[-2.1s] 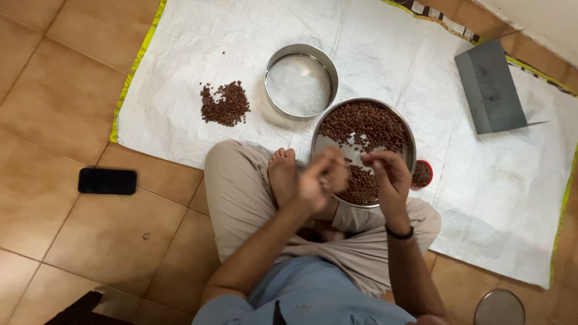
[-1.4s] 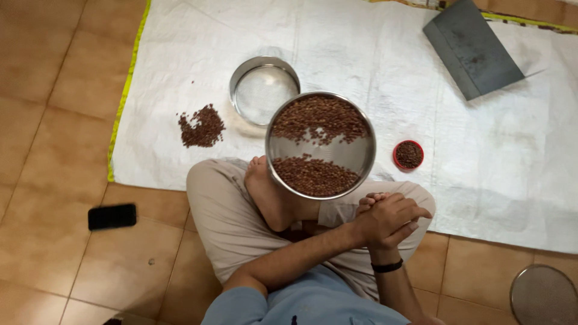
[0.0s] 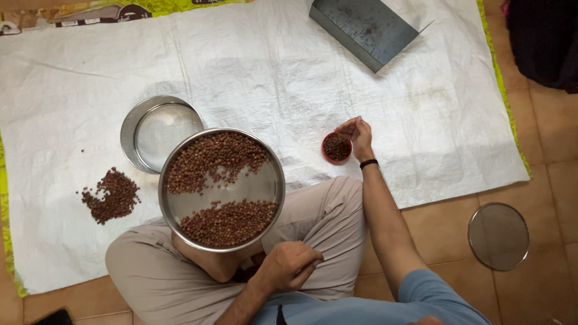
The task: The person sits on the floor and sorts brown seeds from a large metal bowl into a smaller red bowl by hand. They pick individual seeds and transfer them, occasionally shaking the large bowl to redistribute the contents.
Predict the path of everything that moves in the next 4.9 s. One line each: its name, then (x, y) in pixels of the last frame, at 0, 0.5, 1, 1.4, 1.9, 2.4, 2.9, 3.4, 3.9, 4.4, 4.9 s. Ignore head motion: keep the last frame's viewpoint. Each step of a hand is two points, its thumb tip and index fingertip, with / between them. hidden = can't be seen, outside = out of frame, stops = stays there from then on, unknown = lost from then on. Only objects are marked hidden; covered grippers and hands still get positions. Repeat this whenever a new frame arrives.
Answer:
large metal bowl of brown seeds: (222, 190) (222, 190) (212, 188) (210, 193) (208, 194) (209, 195) (215, 193) stops
left hand: (314, 265)/(318, 259) (280, 266)/(285, 261) (173, 222)/(170, 211) (165, 230)/(166, 221) (190, 223)/(191, 215) (188, 220)/(188, 209) (186, 214)/(184, 194) (211, 190)/(214, 178) (215, 188)/(211, 184) stops
right hand: (361, 114)/(347, 124) (366, 136)/(359, 136) (315, 153)/(313, 150) (311, 157)/(313, 158) (309, 159)/(310, 162) (347, 144)/(349, 142) (258, 196)/(253, 189) (269, 185)/(257, 177) (233, 184)/(232, 182) (238, 179)/(236, 177) (229, 181)/(227, 178)

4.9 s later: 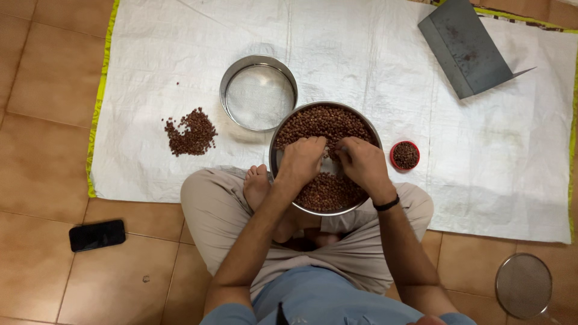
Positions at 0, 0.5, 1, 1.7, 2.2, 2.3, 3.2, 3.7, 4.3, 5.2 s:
left hand: (322, 151)/(320, 147) (322, 138)/(324, 139) (323, 151)/(324, 142) (317, 132)/(320, 138) (311, 143)/(315, 136) (312, 146)/(314, 137) (312, 141)/(317, 135) (317, 131)/(318, 138) (314, 144)/(318, 137) (313, 143)/(318, 135)
right hand: (340, 151)/(339, 147) (342, 148)/(341, 145) (353, 145)/(353, 145) (336, 143)/(336, 139) (343, 146)/(342, 144) (352, 137)/(349, 137) (343, 141)/(341, 134) (341, 143)/(341, 140) (338, 138)/(337, 132) (336, 140)/(336, 135)

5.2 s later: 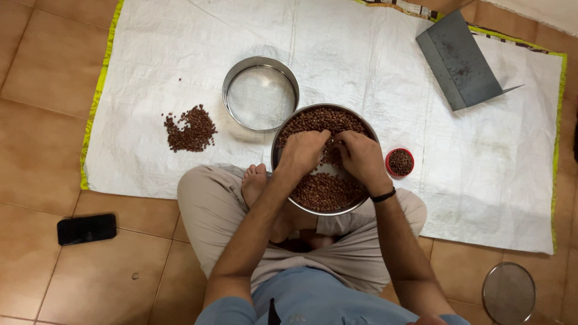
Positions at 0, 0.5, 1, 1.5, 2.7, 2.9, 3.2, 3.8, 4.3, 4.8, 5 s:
left hand: (317, 146)/(322, 139) (318, 147)/(321, 139) (315, 133)/(318, 143) (314, 145)/(318, 138) (331, 159)/(333, 155) (327, 160)/(332, 157) (328, 163)/(333, 155) (337, 160)/(333, 151) (324, 152)/(321, 151) (320, 159)/(322, 154) (325, 157)/(325, 151)
right hand: (340, 144)/(339, 140) (343, 144)/(340, 139) (356, 142)/(354, 138) (342, 150)/(339, 144) (347, 161)/(344, 153) (350, 162)/(349, 152) (346, 162)/(344, 152) (355, 159)/(351, 154) (342, 160)/(342, 157) (346, 154)/(345, 151) (343, 156)/(342, 150)

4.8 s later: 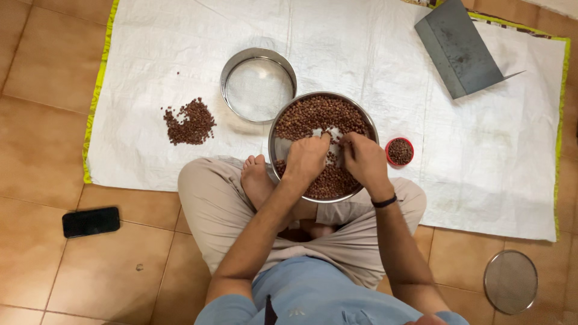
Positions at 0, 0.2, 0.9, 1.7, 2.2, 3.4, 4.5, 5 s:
left hand: (320, 150)/(322, 145) (325, 148)/(325, 142) (324, 138)/(322, 135) (323, 135)/(325, 143) (324, 158)/(327, 155) (362, 189)/(380, 195) (328, 142)/(331, 147) (313, 142)/(318, 139)
right hand: (346, 143)/(345, 141) (342, 146)/(341, 140) (347, 144)/(343, 141) (347, 159)/(345, 155) (346, 157)/(346, 154) (379, 170)/(374, 171) (359, 144)/(357, 141) (347, 154)/(347, 153)

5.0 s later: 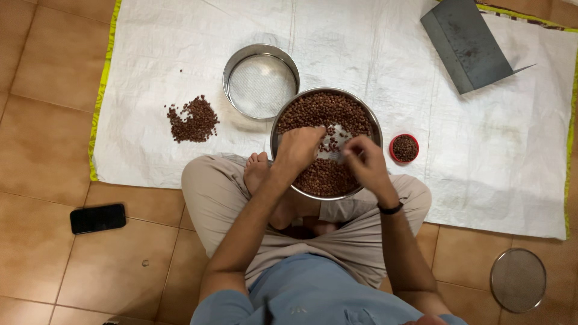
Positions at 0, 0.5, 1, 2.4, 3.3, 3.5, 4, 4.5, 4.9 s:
left hand: (312, 139)/(318, 136) (323, 131)/(323, 133) (341, 143)/(338, 140) (337, 136)/(341, 133) (333, 144)/(338, 159) (295, 128)/(300, 140) (257, 123)/(264, 123) (227, 128)/(229, 124) (228, 137)/(231, 132)
right hand: (346, 152)/(347, 151) (356, 143)/(354, 138) (368, 141)/(368, 141) (365, 142)/(366, 139) (369, 150)/(365, 142) (358, 152)/(353, 141) (344, 150)/(333, 136) (339, 143)/(326, 127) (319, 144)/(308, 129)

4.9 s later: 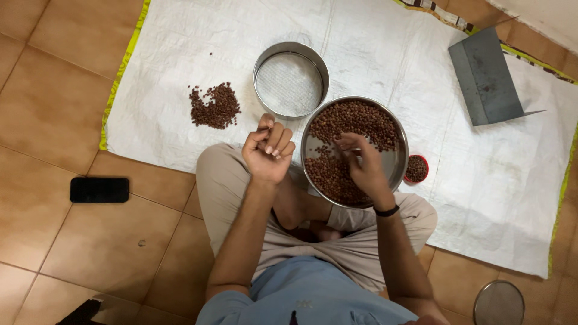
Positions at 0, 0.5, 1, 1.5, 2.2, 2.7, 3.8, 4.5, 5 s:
left hand: (264, 131)/(269, 126) (267, 135)/(272, 135) (270, 137)/(274, 139) (273, 137)/(276, 139) (286, 141)/(291, 142) (288, 144)/(293, 144) (299, 154)/(311, 167) (251, 146)/(262, 166) (279, 150)/(288, 171)
right hand: (348, 153)/(340, 136) (323, 155)/(313, 142) (312, 152)/(312, 148) (317, 148)/(316, 144) (317, 149)/(316, 145) (321, 154)/(316, 149) (321, 156)/(322, 153) (322, 152)/(310, 142) (347, 145)/(340, 135)

